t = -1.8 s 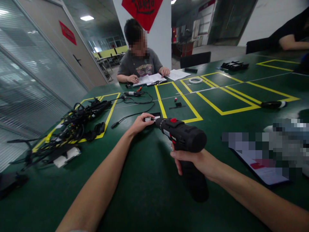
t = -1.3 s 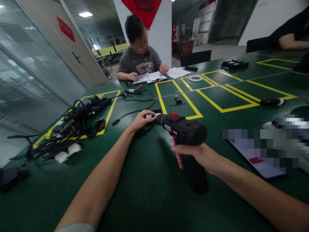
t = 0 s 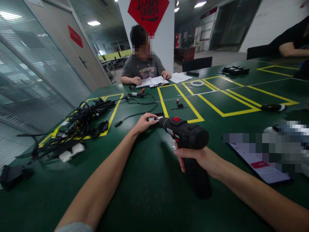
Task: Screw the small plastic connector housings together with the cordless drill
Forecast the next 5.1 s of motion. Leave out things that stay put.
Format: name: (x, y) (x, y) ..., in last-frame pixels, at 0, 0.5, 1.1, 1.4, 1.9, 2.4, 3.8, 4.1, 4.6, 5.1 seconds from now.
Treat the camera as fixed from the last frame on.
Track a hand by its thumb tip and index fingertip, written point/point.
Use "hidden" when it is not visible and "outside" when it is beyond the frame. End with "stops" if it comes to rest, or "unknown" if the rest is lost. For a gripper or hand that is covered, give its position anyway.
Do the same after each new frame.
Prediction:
black cordless drill: (190, 142) (188, 143) (187, 142) (189, 142) (186, 166) (177, 179) (183, 185) stops
right hand: (172, 150)/(176, 152) (170, 152)/(174, 155) (170, 152)/(173, 152) (171, 152)/(174, 153) (174, 178)/(177, 169) (182, 196)/(177, 178) outside/(157, 209) (162, 133)/(155, 130) (156, 108)/(154, 113) (161, 123)/(160, 118)

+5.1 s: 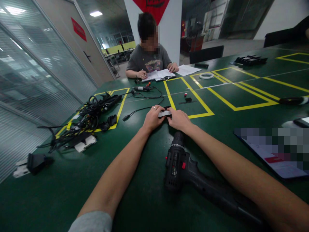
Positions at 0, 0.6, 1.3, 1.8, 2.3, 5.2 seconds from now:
black plastic connector housing: (165, 112) (153, 107) (74, 146) (57, 163) (16, 202) hidden
white plastic connector insert: (165, 114) (173, 112) (170, 120) (171, 121) (169, 119) (9, 201)
left hand: (164, 116)/(166, 111) (153, 107)/(151, 104) (75, 146)/(71, 142) unknown
right hand: (169, 117)/(167, 112) (178, 113)/(178, 120) (173, 115)/(179, 124) (174, 115)/(180, 124) (174, 115)/(173, 120) (167, 127)/(162, 122)

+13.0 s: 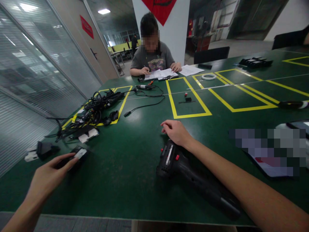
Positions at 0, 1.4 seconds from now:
black plastic connector housing: (74, 159) (162, 113)
white plastic connector insert: (80, 154) (166, 114)
left hand: (81, 157)/(80, 155) (164, 117)/(163, 107)
right hand: (164, 125)/(160, 127) (176, 189)/(173, 155)

